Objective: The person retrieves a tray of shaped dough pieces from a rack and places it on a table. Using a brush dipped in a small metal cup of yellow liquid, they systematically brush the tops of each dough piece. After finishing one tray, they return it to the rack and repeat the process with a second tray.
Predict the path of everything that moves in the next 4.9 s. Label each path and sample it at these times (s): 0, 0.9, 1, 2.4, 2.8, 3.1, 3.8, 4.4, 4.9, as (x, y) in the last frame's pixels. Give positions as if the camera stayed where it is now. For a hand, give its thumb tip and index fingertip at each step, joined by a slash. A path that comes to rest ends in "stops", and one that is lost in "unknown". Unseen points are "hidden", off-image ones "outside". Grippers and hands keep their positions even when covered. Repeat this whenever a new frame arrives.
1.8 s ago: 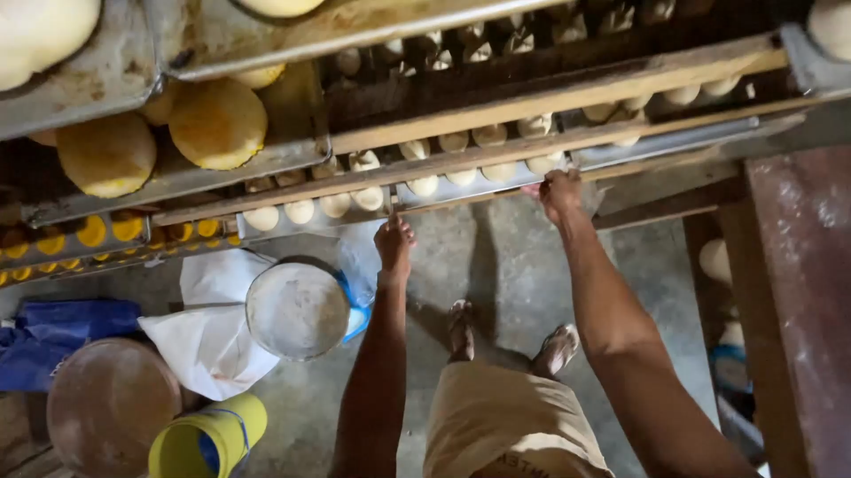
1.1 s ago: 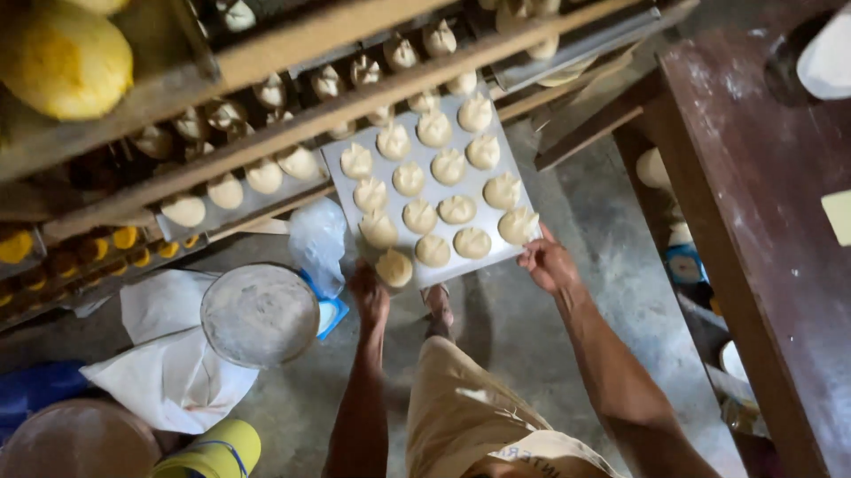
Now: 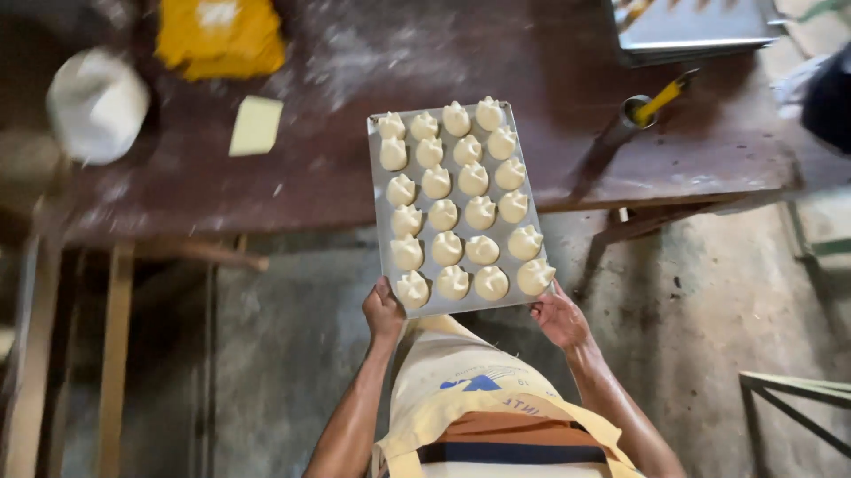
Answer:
metal baking tray of dough pieces: (459, 206) (461, 123) stops
small metal cup: (636, 116) (636, 116) (636, 116) (451, 221) (396, 227) (401, 216) (397, 228) (370, 230) (340, 240)
yellow-handled brush: (661, 98) (661, 98) (661, 98) (451, 202) (400, 192) (393, 190) (390, 183) (451, 189) (452, 136)
left hand: (379, 279)/(395, 290) (428, 360)/(420, 361) (458, 323)/(443, 320) (464, 240)/(437, 203) (411, 243)/(383, 204) (410, 230)/(388, 192) (401, 244)/(380, 207) (378, 242)/(354, 210) (355, 246)/(325, 220)
right hand: (543, 297)/(541, 264) (632, 353)/(635, 364) (637, 332)/(645, 348) (469, 212)/(442, 208) (407, 188)/(412, 191) (400, 203)/(391, 198) (395, 201)/(395, 192) (477, 185)/(478, 186) (463, 133)/(469, 134)

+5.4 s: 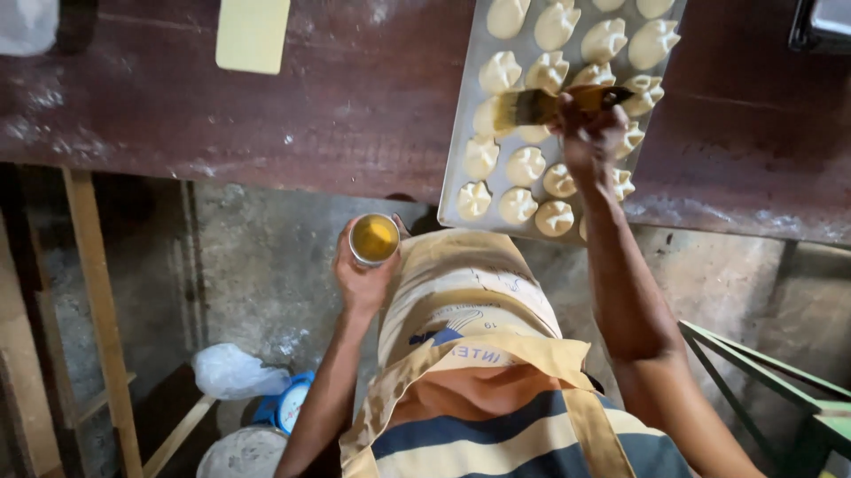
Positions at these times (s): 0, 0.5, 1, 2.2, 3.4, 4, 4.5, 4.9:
small metal cup: (374, 239) (371, 238) (368, 254) (280, 261) (283, 240) (327, 271) (357, 294) (284, 271)
yellow-handled brush: (558, 105) outside outside outside outside outside outside (556, 8)
left hand: (402, 248)/(367, 219) (397, 242)/(359, 221) (394, 250)/(361, 244) (311, 258)/(272, 249) (309, 244)/(280, 228) (354, 270)/(323, 264) (384, 292)/(354, 282) (311, 271)/(280, 263)
right hand: (569, 91)/(570, 92) outside outside outside outside outside outside (545, 20)/(557, 9)

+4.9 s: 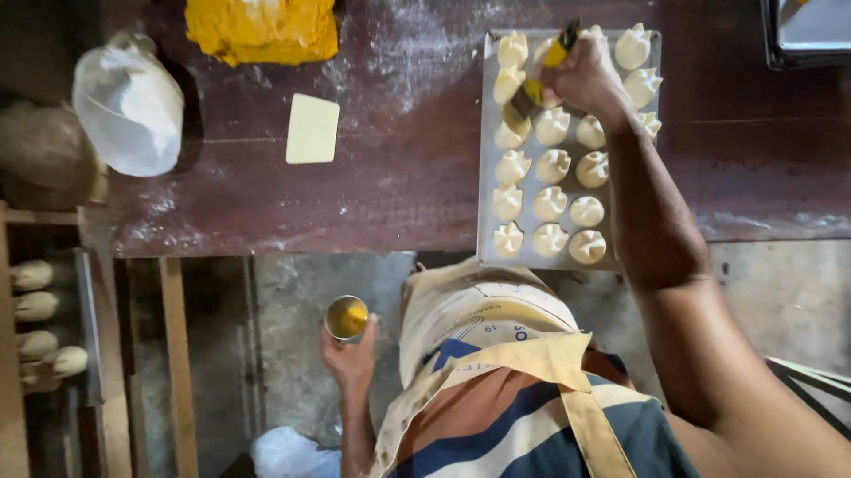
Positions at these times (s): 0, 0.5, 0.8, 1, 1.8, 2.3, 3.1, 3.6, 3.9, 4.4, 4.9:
small metal cup: (346, 319) (324, 297) (346, 312) (386, 327) (403, 356) (348, 359) (405, 361) (440, 395) (422, 385) (371, 385) (368, 389)
yellow-handled brush: (547, 66) (542, 82) (551, 90) (559, 82) (560, 91) (564, 122) (537, 114) (543, 115) (517, 124) (543, 159) (531, 135)
left hand: (369, 316)/(342, 312) (349, 301)/(320, 286) (370, 311)/(335, 301) (410, 325)/(377, 317) (427, 352)/(390, 346) (371, 359)/(342, 347) (430, 357)/(397, 349) (465, 388)/(425, 386) (449, 381)/(410, 374) (395, 383)/(363, 373) (391, 385)/(358, 378)
right hand: (540, 77)/(548, 67) (535, 92)/(529, 87) (547, 96)/(547, 85) (556, 85)/(553, 80) (554, 88)/(560, 83) (558, 120)/(558, 118) (539, 121)/(535, 119) (555, 103)/(568, 110) (513, 135)/(525, 125) (543, 159)/(551, 143) (526, 139)/(534, 127)

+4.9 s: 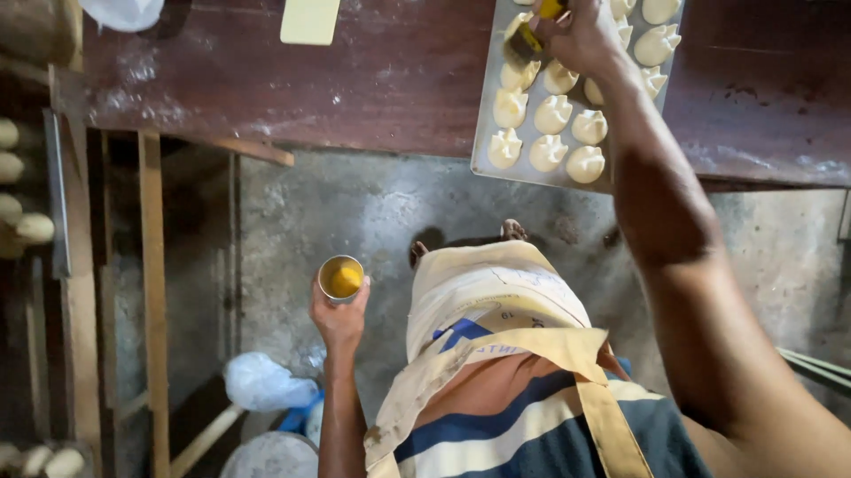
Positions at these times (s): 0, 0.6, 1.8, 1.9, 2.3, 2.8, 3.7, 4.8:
small metal cup: (340, 278) (441, 298) (346, 290) (339, 287) (348, 281) (350, 284) (459, 328) (473, 253)
yellow-handled brush: (543, 19) (555, 28) (525, 78) (533, 83) (537, 99) (545, 93) (508, 89) (562, 239)
left hand: (365, 277)/(332, 265) (466, 294)/(426, 287) (370, 291)/(335, 275) (363, 289)/(327, 272) (372, 285)/(342, 265) (374, 285)/(341, 269) (482, 320)/(444, 319) (485, 267)/(459, 233)
right hand: (537, 23)/(547, 11) (549, 33)/(561, 12) (518, 90)/(516, 82) (524, 92)/(526, 82) (555, 92)/(566, 100) (542, 91)/(551, 84) (503, 100)/(514, 79) (569, 246)/(563, 227)

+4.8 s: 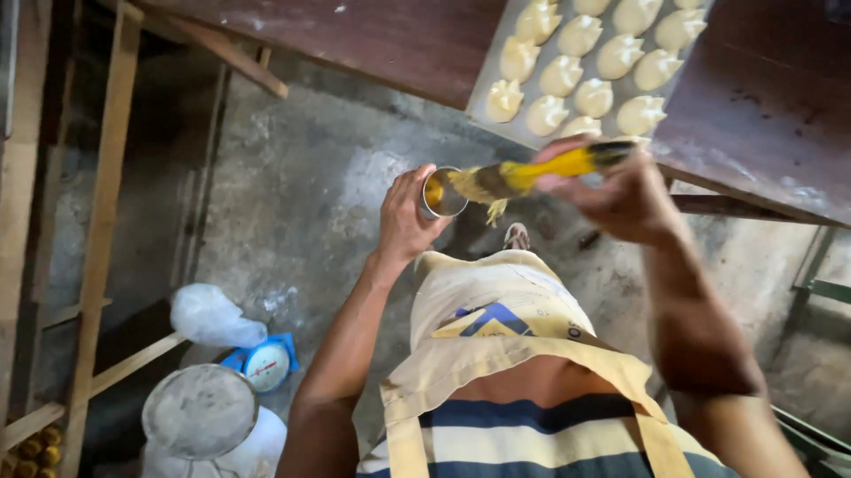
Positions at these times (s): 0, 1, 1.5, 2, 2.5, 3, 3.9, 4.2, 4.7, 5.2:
small metal cup: (444, 193) (560, 216) (500, 181) (511, 168) (548, 182) (513, 186) (423, 164) (427, 133) (461, 117) (437, 93)
yellow-handled brush: (535, 173) (599, 222) (547, 169) (556, 159) (608, 182) (576, 175) (633, 53) (647, 7) outside outside
left hand: (453, 211)/(434, 167) (562, 237)/(558, 193) (496, 204)/(494, 158) (506, 193)/(508, 144) (547, 210)/(548, 158) (510, 213)/(509, 161) (433, 182)/(418, 140) (446, 147)/(419, 110) (479, 130)/(451, 93) (456, 106)/(430, 69)
right hand: (539, 181)/(538, 160) (597, 234)/(588, 219) (538, 172)/(540, 159) (542, 165)/(544, 150) (602, 183)/(591, 168) (613, 162)/(602, 165) (645, 43)/(634, 53) (657, 3)/outside outside outside

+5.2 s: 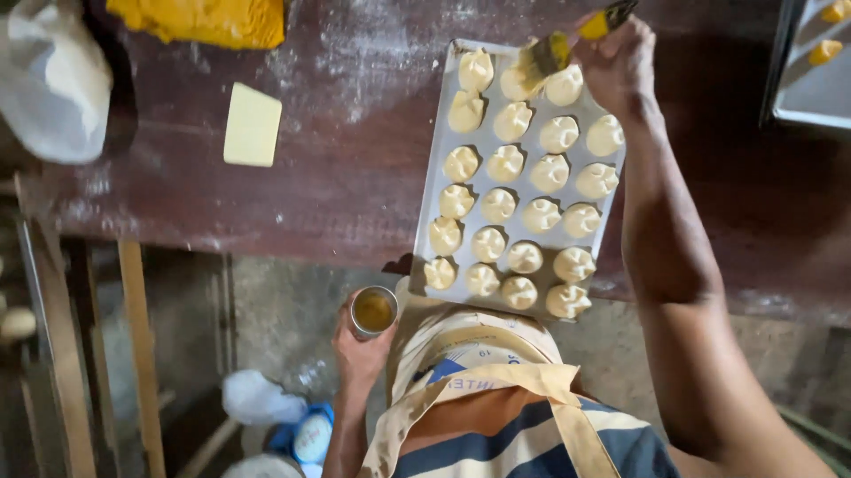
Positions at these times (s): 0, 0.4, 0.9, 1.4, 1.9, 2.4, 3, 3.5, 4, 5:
small metal cup: (374, 311) (300, 270) (310, 295) (370, 344) (331, 319) (277, 298) (377, 360) (374, 365) (313, 343) (352, 350)
yellow-handled brush: (572, 41) (557, 33) (559, 49) (564, 7) (542, 11) (554, 31) (534, 80) (557, 83) (554, 97) (548, 136)
left hand: (394, 314)/(363, 293) (322, 280)/(294, 250) (333, 300)/(301, 278) (394, 345)/(361, 328) (357, 323)/(321, 302) (302, 308)/(271, 282) (400, 360)/(363, 345) (399, 364)/(362, 351) (337, 346)/(301, 326) (375, 353)/(340, 335)
right hand: (603, 50)/(605, 43) (553, 27)/(554, 25) (552, 50)/(556, 43) (573, 18)/(573, 22) (541, 18)/outside (582, 12)/(599, 16) (537, 86)/(538, 76) (550, 85)/(561, 79) (564, 85)/(570, 83) (556, 142)/(551, 147)

